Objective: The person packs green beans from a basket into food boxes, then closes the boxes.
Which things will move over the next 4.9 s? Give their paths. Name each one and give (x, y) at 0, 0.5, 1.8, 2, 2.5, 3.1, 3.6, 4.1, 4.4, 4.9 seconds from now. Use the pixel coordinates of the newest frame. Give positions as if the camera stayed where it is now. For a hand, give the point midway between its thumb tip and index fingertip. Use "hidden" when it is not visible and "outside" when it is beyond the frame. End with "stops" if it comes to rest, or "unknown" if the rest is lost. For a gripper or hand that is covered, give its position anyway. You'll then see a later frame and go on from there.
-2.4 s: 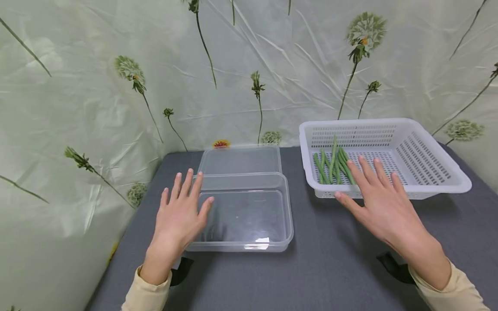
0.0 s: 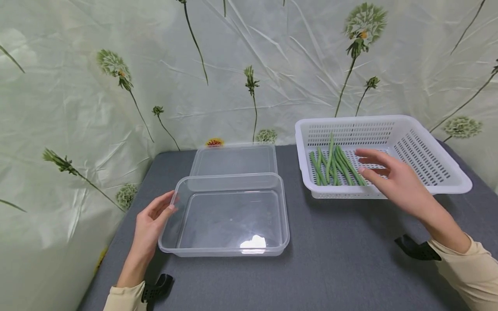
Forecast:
right hand: (357, 161) (353, 151) (334, 138) (333, 142) (327, 146) (319, 150) (324, 149) (339, 156) (341, 162) (343, 160)

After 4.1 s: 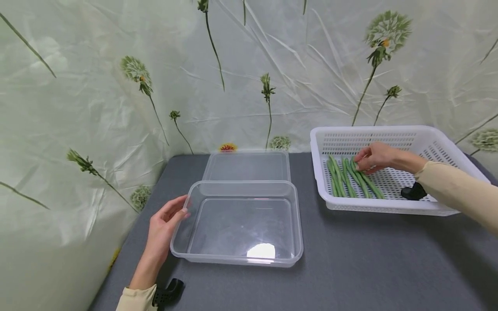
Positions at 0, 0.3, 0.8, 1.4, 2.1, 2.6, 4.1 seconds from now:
green bean: (370, 181) (368, 181) (367, 178) (369, 170) (374, 154) (371, 151) (278, 195)
right hand: (356, 166) (358, 171) (361, 170) (362, 155) (369, 140) (367, 137) (273, 185)

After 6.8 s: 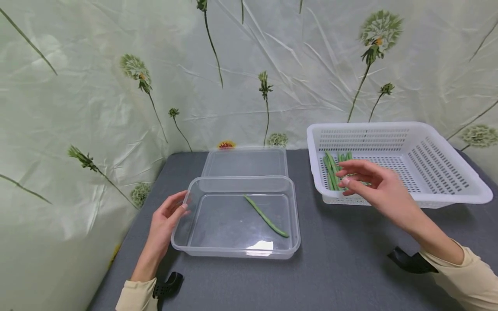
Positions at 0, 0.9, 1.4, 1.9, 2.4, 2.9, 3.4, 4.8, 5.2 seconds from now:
green bean: (360, 173) (360, 173) (360, 173) (360, 173) (360, 173) (360, 173) (357, 173) (362, 158) (365, 153)
right hand: (341, 176) (374, 161) (369, 155) (365, 153) (358, 156) (357, 163) (354, 166) (354, 149) (358, 143)

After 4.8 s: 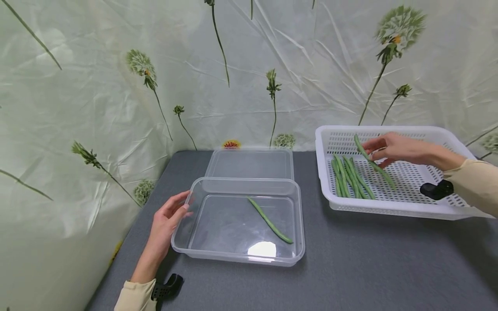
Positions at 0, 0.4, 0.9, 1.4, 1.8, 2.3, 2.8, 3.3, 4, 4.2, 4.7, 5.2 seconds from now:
green bean: (373, 163) (377, 159) (372, 160) (351, 162) (322, 170) (280, 195) (266, 219) (263, 228) stops
right hand: (365, 153) (370, 147) (364, 150) (345, 150) (318, 160) (272, 188) (252, 207) (257, 206) (304, 184) (315, 174) (334, 160) (346, 155)

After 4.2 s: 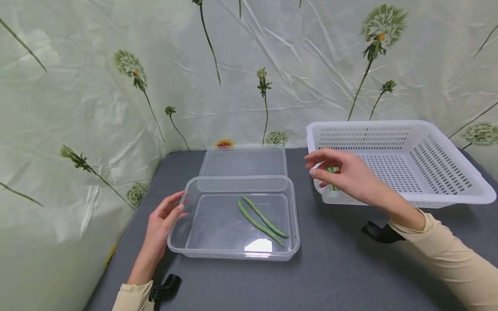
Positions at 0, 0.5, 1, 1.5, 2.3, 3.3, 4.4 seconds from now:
green bean: (351, 173) (351, 173) (351, 173) (351, 173) (347, 170) (353, 164) (347, 157)
right hand: (307, 169) (325, 156) (337, 150) (343, 155) (338, 160) (345, 153) (339, 138)

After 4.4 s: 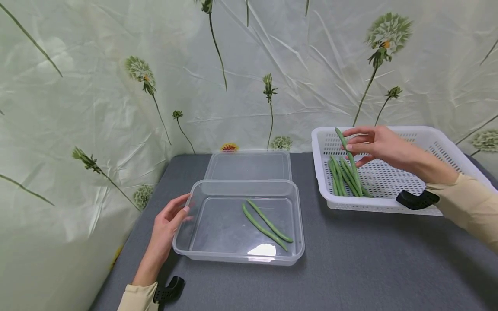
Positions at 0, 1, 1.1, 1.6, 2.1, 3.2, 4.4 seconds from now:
green bean: (352, 162) (309, 174) (304, 176) (281, 184) (273, 213) (266, 222) (266, 222)
right hand: (344, 143) (306, 153) (301, 154) (276, 166) (259, 195) (272, 191) (333, 170)

